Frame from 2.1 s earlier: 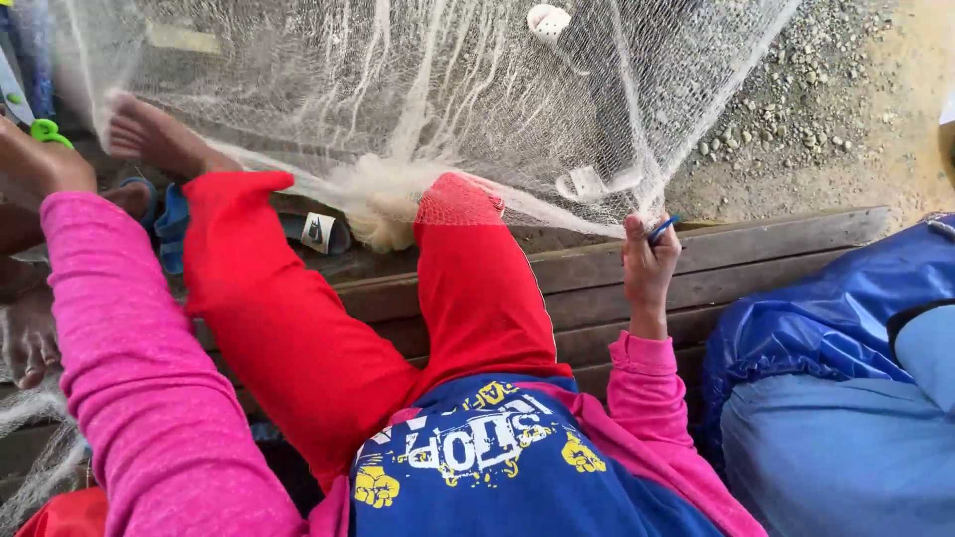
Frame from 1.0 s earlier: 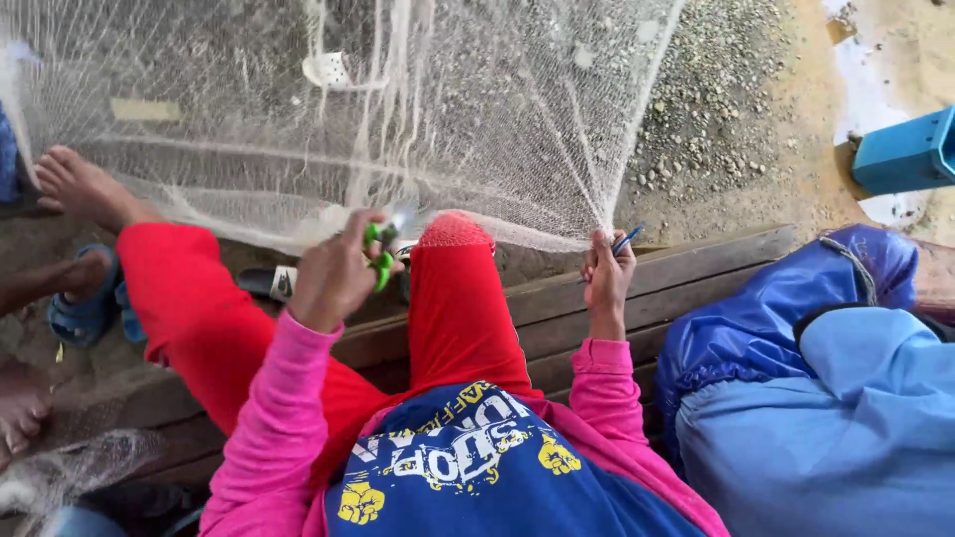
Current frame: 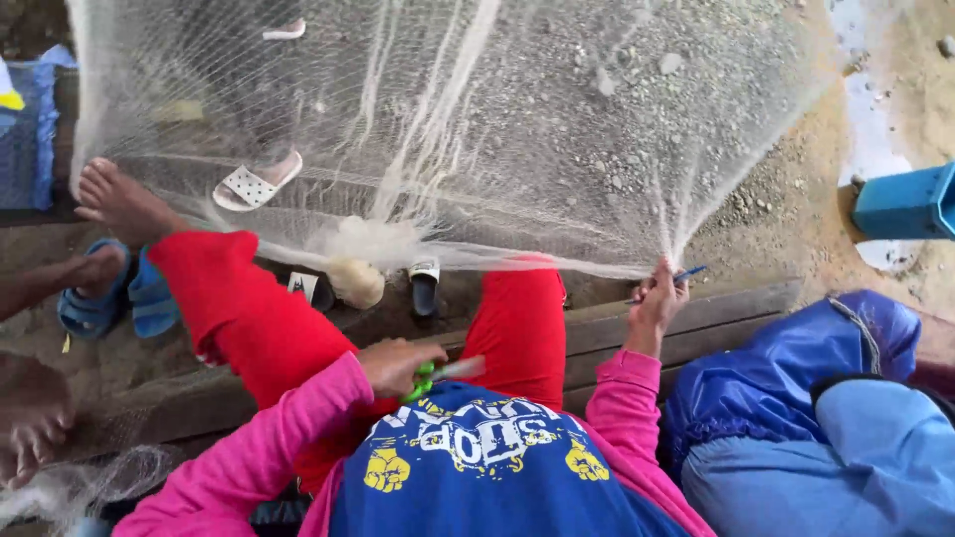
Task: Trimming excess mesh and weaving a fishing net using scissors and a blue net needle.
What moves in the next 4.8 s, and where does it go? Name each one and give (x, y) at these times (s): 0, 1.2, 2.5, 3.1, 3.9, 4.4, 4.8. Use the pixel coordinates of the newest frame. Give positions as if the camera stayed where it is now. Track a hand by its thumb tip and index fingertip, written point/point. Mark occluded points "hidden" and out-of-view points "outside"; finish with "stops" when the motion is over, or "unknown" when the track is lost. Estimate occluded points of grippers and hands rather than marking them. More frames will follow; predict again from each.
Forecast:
green-handled scissors: (436, 374) (573, 310) (369, 231) (428, 186) (439, 206) (435, 199) (431, 194)
blue net needle: (679, 277) (634, 277) (714, 282) (729, 273) stops
white fishing net: (425, 137) (417, 157) (436, 158) (414, 152) stops
left hand: (420, 393)/(442, 359) (561, 317)/(565, 299) (383, 232)/(361, 199) (427, 185)/(424, 155) (435, 206)/(433, 182) (428, 196)/(430, 171) (428, 195)/(426, 166)
right hand: (664, 260)/(666, 271) (628, 265)/(621, 266) (727, 261)/(711, 262) (743, 252)/(729, 255) (750, 248)/(722, 250) (736, 249)/(720, 253) (735, 253)/(721, 256)

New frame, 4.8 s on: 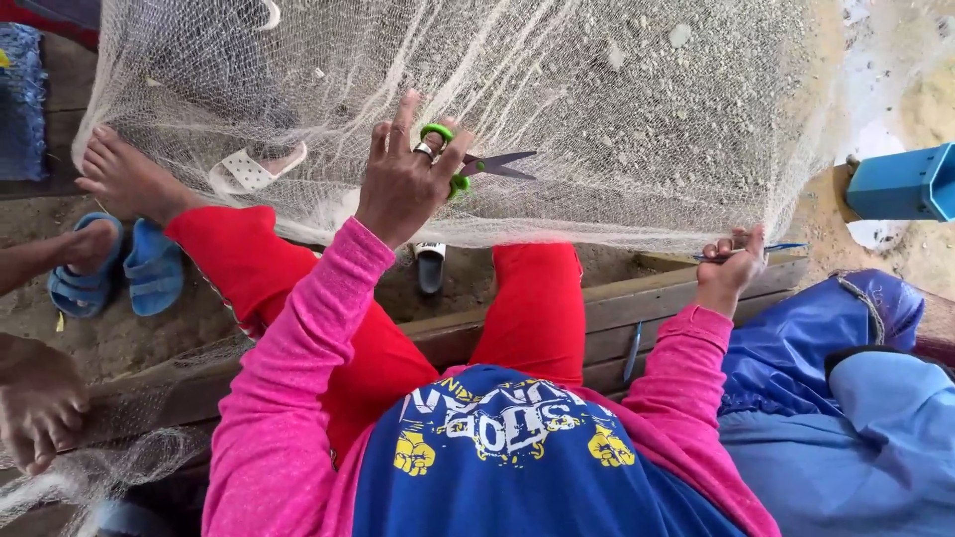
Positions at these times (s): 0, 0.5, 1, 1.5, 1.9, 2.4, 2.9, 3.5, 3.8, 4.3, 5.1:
green-handled scissors: (469, 164) (459, 152) (439, 174) (536, 212) (559, 215) (612, 219) (578, 189) (551, 232) (556, 246) (644, 233) (742, 237)
blue net needle: (752, 252) (753, 257) (765, 278) (781, 264) (799, 272) (805, 284) (806, 285) (802, 269) (813, 259) (845, 278) (899, 280)
white fishing net: (445, 116) (458, 108) (470, 92) (518, 106) (544, 98) (558, 102) (541, 108) (518, 105) (511, 104) (541, 83) (567, 88)
left hand: (463, 165)/(466, 133) (457, 166)/(456, 123) (449, 184)/(435, 150) (537, 219)/(535, 185) (561, 224)/(562, 190) (613, 222)/(625, 192) (564, 201)/(578, 172) (535, 243)/(552, 216) (542, 254)/(559, 230) (634, 244)/(662, 208) (725, 246)/(758, 212)
right hand: (762, 230)/(748, 233) (751, 234)/(741, 243) (742, 258)/(759, 262) (773, 245)/(766, 247) (790, 252)/(785, 254) (800, 265)/(793, 267) (804, 267)/(797, 270) (795, 251)/(790, 258) (800, 240)/(797, 245) (837, 261)/(836, 264) (901, 254)/(884, 263)

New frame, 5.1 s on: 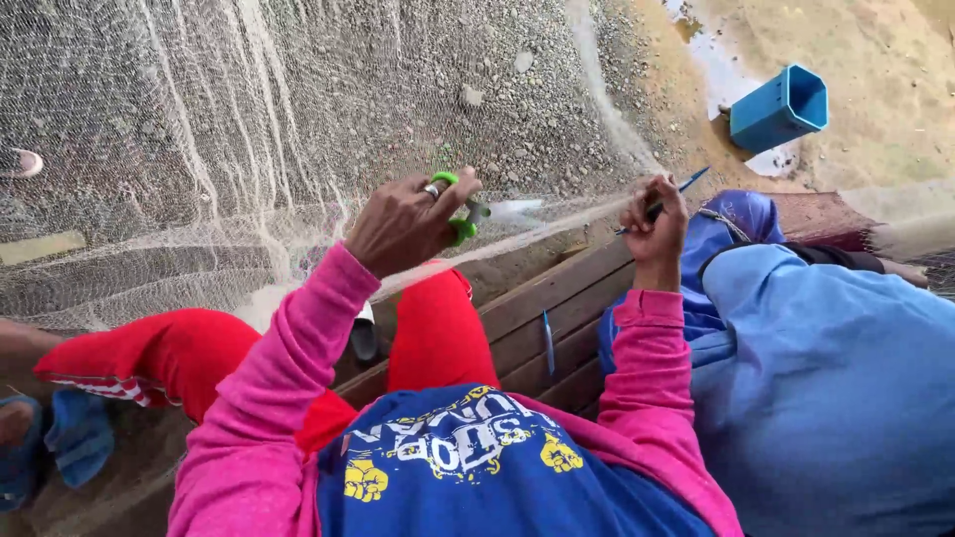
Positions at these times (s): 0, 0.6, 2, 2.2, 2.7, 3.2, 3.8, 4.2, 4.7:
green-handled scissors: (475, 210) (433, 240) (393, 233) (376, 152) (429, 168) (448, 162) (443, 150) (405, 191) (423, 173)
blue net needle: (667, 197) (551, 137) (497, 52) (534, 53) (515, 68) (512, 77) (503, 82) (516, 73) (491, 75)
white fishing net: (313, 142) (205, 149) (162, 142) (194, 133) (209, 135) (241, 145) (244, 149) (253, 141) (255, 138)
left hand: (470, 223)/(470, 185) (434, 252)/(432, 208) (408, 232)/(389, 196) (398, 167)/(369, 128) (449, 219)/(472, 187) (473, 205)/(493, 178) (470, 189)/(489, 162) (448, 218)/(436, 175) (461, 212)/(451, 166)
right hand: (657, 175)/(649, 188) (518, 150)/(533, 164) (435, 57)/(460, 68) (470, 55)/(491, 68) (458, 66)/(473, 80) (455, 73)/(472, 88) (450, 77)/(467, 95) (470, 65)/(472, 57) (489, 73)/(478, 44)

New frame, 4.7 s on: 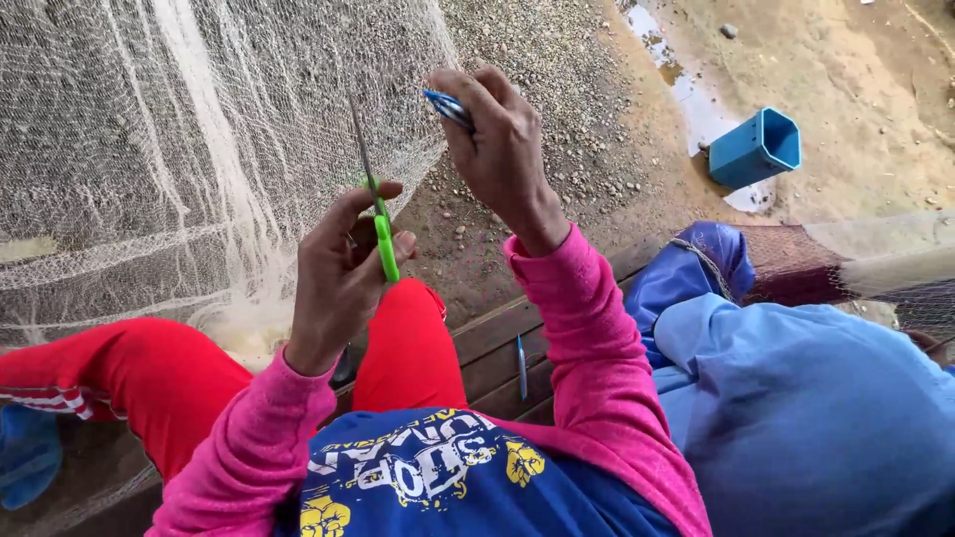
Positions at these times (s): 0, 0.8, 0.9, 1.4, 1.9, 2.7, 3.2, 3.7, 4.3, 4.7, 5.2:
green-handled scissors: (375, 197) (354, 190) (347, 185) (329, 131) (226, 141) (226, 156) (249, 147) (280, 220) (314, 214) (304, 214) (303, 215)
blue net needle: (449, 107) (477, 104) (469, 106) (470, 123) (376, 143) (369, 155) (377, 184) (402, 161) (419, 150) (413, 156) (409, 160)
white fishing net: (209, 157) (193, 160) (197, 160) (183, 161) (86, 182) (9, 196) (28, 172) (83, 175) (126, 170) stops
left hand: (412, 236)/(404, 192) (393, 231)/(373, 186) (388, 225)/(366, 181) (360, 133)/(312, 98) (254, 150)/(201, 119) (257, 163)/(195, 132) (263, 162)/(223, 121) (280, 247)/(241, 189) (297, 262)/(284, 200) (278, 264)/(267, 197) (279, 266)/(270, 196)
right hand: (448, 105)/(436, 78) (444, 111)/(428, 105) (452, 105)/(435, 88) (427, 125)/(414, 129) (357, 125)/(335, 111) (295, 164)/(295, 160) (314, 200)/(313, 196) (353, 158)/(345, 149) (369, 150)/(364, 143) (362, 149)/(358, 144) (360, 154)/(356, 152)

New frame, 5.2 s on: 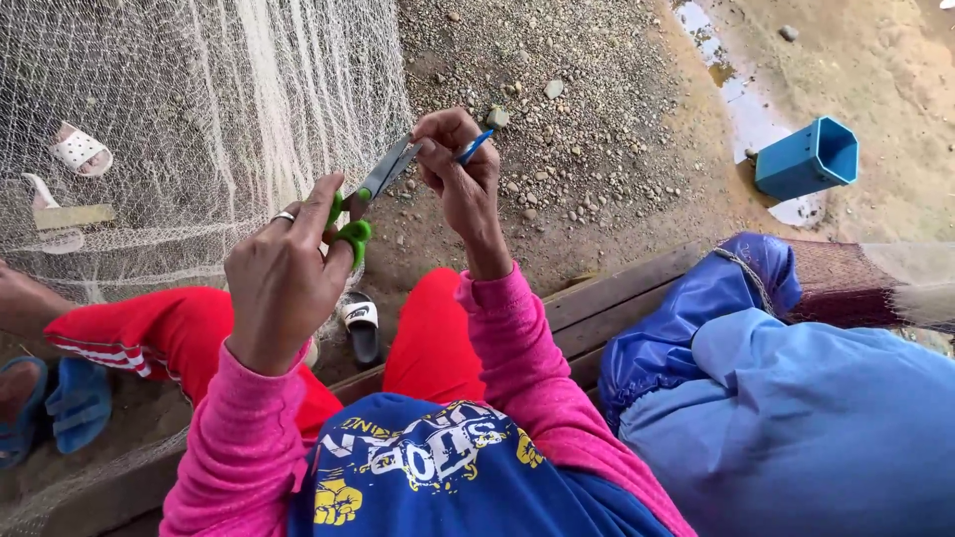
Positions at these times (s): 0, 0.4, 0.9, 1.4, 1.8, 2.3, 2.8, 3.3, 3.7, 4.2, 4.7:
green-handled scissors: (363, 197) (363, 196) (360, 195) (357, 193) (358, 195) (348, 194) (344, 195) (345, 196) (348, 195) (359, 193) (381, 184)
blue net needle: (469, 149) (475, 147) (475, 145) (470, 151) (476, 142) (461, 146) (457, 149) (456, 155) (480, 140) (474, 143) (489, 125)
left hand: (336, 245)/(334, 176) (331, 235)/(337, 169) (329, 234)/(333, 169) (327, 231)/(332, 166) (321, 228)/(333, 163) (317, 233)/(317, 167) (311, 236)/(310, 168) (314, 231)/(317, 165) (319, 233)/(319, 168) (324, 231)/(326, 168) (359, 223)/(364, 159)
right hand: (422, 140)/(417, 138) (427, 140)/(421, 136) (427, 140)/(422, 134) (422, 141)/(419, 137) (429, 138)/(422, 133) (412, 141)/(408, 137) (409, 141)/(405, 136) (402, 150)/(397, 145) (431, 139)/(424, 135) (428, 138)/(422, 134) (449, 130)/(442, 131)

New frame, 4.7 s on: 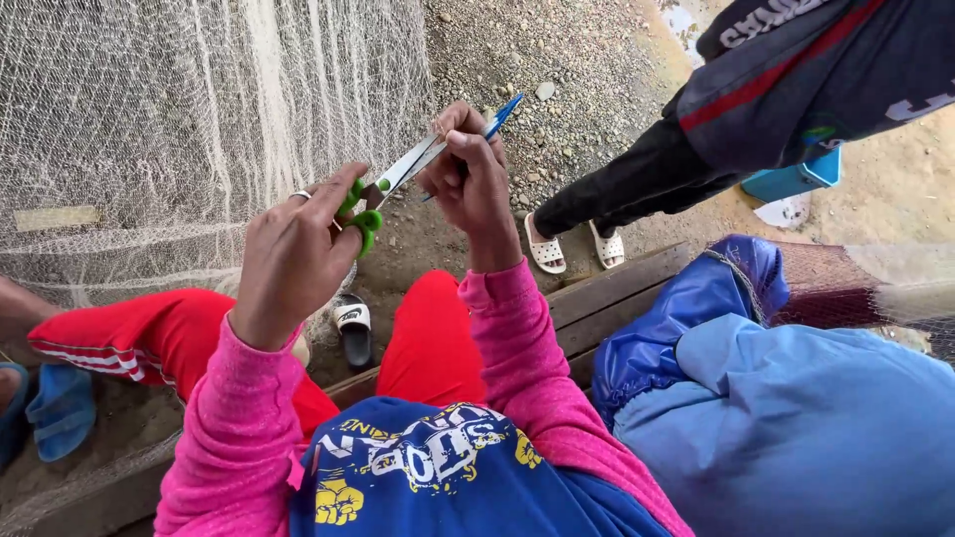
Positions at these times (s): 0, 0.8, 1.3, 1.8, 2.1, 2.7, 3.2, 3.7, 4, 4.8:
green-handled scissors: (382, 186) (386, 184) (378, 178) (340, 141) (264, 152) (196, 152) (289, 128) (304, 132) (306, 138) (342, 145)
blue net needle: (489, 128) (491, 128) (505, 136) (485, 126) (397, 93) (478, 87) (534, 96) (494, 111) (426, 114) (436, 108)
white fishing net: (212, 146) (214, 145) (227, 145) (207, 146) (119, 149) (152, 158) (232, 146) (222, 143) (206, 148) (189, 146)
left hand: (359, 225)/(365, 161) (364, 219)/(370, 164) (355, 209)/(349, 148) (378, 155)/(339, 112) (320, 178)/(275, 132) (262, 183)/(215, 127) (305, 162)/(283, 108) (320, 163)/(297, 114) (325, 160)/(299, 121) (355, 174)/(333, 124)
right hand: (450, 133)/(442, 133) (454, 130)/(445, 129) (473, 126)/(471, 129) (444, 126)/(443, 135) (359, 86)/(339, 79) (446, 70)/(443, 81) (477, 104)/(501, 125) (492, 99)/(509, 58) (429, 89)/(399, 80) (405, 114)/(409, 117)

